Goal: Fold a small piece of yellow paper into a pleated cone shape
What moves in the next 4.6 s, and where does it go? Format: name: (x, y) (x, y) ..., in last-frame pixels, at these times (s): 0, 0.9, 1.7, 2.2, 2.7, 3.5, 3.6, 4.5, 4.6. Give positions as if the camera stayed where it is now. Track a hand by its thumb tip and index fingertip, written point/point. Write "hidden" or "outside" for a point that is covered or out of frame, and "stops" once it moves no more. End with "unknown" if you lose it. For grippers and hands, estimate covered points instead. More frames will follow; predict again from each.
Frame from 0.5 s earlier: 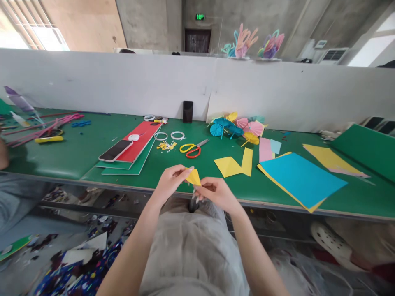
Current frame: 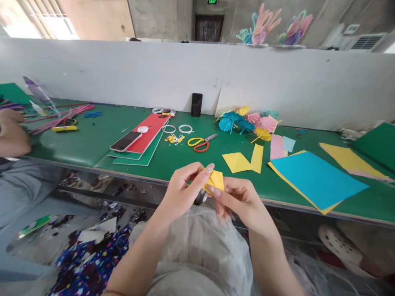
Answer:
small folded yellow paper cone: (215, 182) (214, 189) (214, 191) (209, 188) (211, 194) (214, 187) (214, 184) (210, 190) (212, 189)
left hand: (212, 168)/(201, 187) (217, 179)/(202, 195) (216, 176)/(206, 192) (209, 172)/(200, 187) (213, 175)/(205, 191) (214, 177)/(205, 190) (222, 189)/(211, 192) (207, 170)/(205, 193) (197, 164)/(204, 192)
right hand: (211, 190)/(217, 207) (207, 202)/(209, 205) (214, 213)/(213, 212) (209, 214)/(211, 211) (216, 224)/(224, 226) (209, 200)/(209, 214) (212, 198)/(210, 210) (207, 209)/(211, 216) (209, 208)/(214, 215)

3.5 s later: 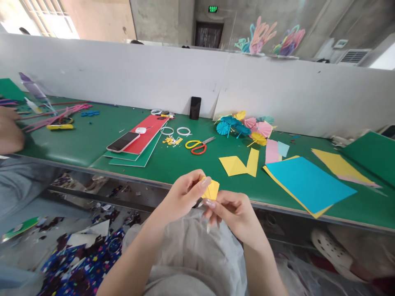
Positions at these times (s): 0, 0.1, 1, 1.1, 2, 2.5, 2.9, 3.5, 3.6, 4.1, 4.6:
small folded yellow paper cone: (210, 189) (210, 186) (206, 192) (208, 191) (198, 195) (184, 199) (197, 183) (203, 190) (203, 192) (209, 192) (210, 199)
left hand: (211, 179)/(201, 192) (218, 191)/(207, 194) (204, 172)/(201, 195) (194, 166)/(201, 194) (205, 188)/(201, 197) (189, 189)/(187, 198) (197, 174)/(191, 163) (196, 198)/(186, 196) (202, 201)/(185, 202) (209, 204)/(189, 210) (202, 196)/(189, 208)
right hand: (206, 202)/(205, 215) (208, 200)/(206, 212) (203, 211)/(206, 218) (205, 210)/(210, 217) (197, 209)/(196, 214) (187, 207)/(197, 221) (207, 190)/(183, 180) (209, 181)/(209, 205) (209, 187)/(208, 212) (214, 186)/(212, 202) (215, 185)/(210, 203)

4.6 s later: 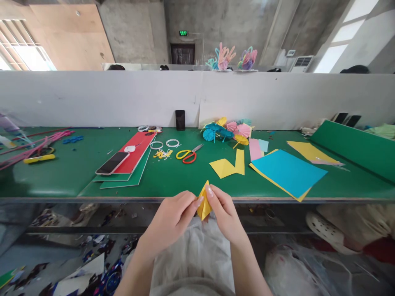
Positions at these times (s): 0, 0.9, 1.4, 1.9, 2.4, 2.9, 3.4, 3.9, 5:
small folded yellow paper cone: (204, 202) (202, 196) (201, 197) (205, 198) (207, 197) (206, 194) (208, 195) (208, 193) (201, 196)
left hand: (196, 201)/(187, 215) (193, 200)/(192, 211) (192, 198)/(190, 210) (195, 207)/(195, 212) (200, 205)/(202, 188) (198, 202)/(212, 184) (201, 201)/(211, 186) (201, 201)/(208, 183) (193, 198)/(206, 183)
right hand: (206, 188)/(205, 206) (206, 184)/(198, 193) (205, 182)/(205, 199) (211, 179)/(217, 200) (212, 178)/(216, 198) (211, 182)/(206, 195) (212, 182)/(209, 196) (211, 182)/(209, 198) (206, 192)/(196, 192)

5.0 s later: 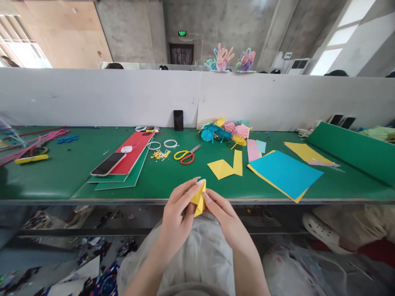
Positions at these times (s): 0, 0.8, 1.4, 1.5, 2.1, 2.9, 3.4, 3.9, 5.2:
small folded yellow paper cone: (199, 198) (198, 198) (199, 199) (199, 199) (201, 199) (191, 224) (194, 226) (195, 222) (196, 206)
left hand: (190, 200)/(204, 185) (191, 200)/(204, 188) (187, 205)/(202, 186) (186, 204)/(203, 187) (189, 207)/(204, 187) (196, 216)/(187, 222) (194, 201)/(188, 216) (190, 197)/(185, 215) (193, 205)/(194, 211)
right hand: (204, 194)/(194, 194) (202, 198)/(192, 190) (197, 201)/(189, 192) (197, 199)/(189, 191) (197, 199)/(190, 194) (188, 223)/(189, 184) (190, 224)/(190, 186) (189, 222)/(191, 186) (198, 205)/(194, 187)

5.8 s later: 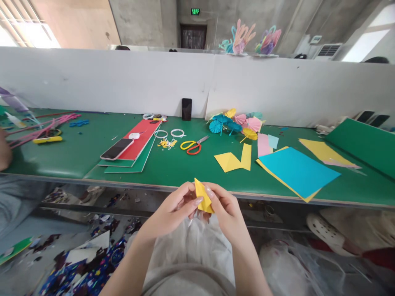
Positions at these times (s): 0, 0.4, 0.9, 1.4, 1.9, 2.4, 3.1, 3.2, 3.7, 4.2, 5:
small folded yellow paper cone: (203, 197) (202, 198) (202, 201) (203, 202) (201, 202) (200, 204) (201, 204) (201, 205) (203, 203) stops
left hand: (201, 199)/(202, 204) (203, 203)/(205, 204) (198, 195)/(197, 199) (198, 195)/(194, 203) (195, 187)/(188, 203) (195, 184)/(188, 201) (200, 194)/(190, 200) (200, 194)/(189, 201) (191, 178)/(190, 198) (195, 191)/(199, 197) (191, 187)/(197, 195)
right hand: (205, 189)/(195, 187) (201, 195)/(193, 189) (195, 204)/(193, 188) (197, 205)/(195, 186) (196, 206)/(195, 188) (194, 207)/(196, 186) (193, 207)/(198, 185) (193, 209)/(198, 186) (197, 203)/(203, 186) stops

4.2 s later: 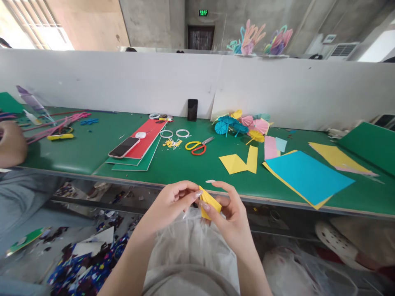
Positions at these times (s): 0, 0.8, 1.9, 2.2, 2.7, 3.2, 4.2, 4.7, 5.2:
small folded yellow paper cone: (209, 204) (209, 204) (210, 209) (211, 208) (208, 209) (206, 207) (207, 204) (207, 199) (205, 197)
left hand: (201, 192)/(204, 198) (197, 187)/(202, 195) (201, 196)/(207, 198) (200, 192)/(206, 198) (203, 187)/(197, 201) (200, 185)/(196, 199) (205, 187)/(194, 202) (207, 191)/(200, 202) (209, 194)/(201, 201)

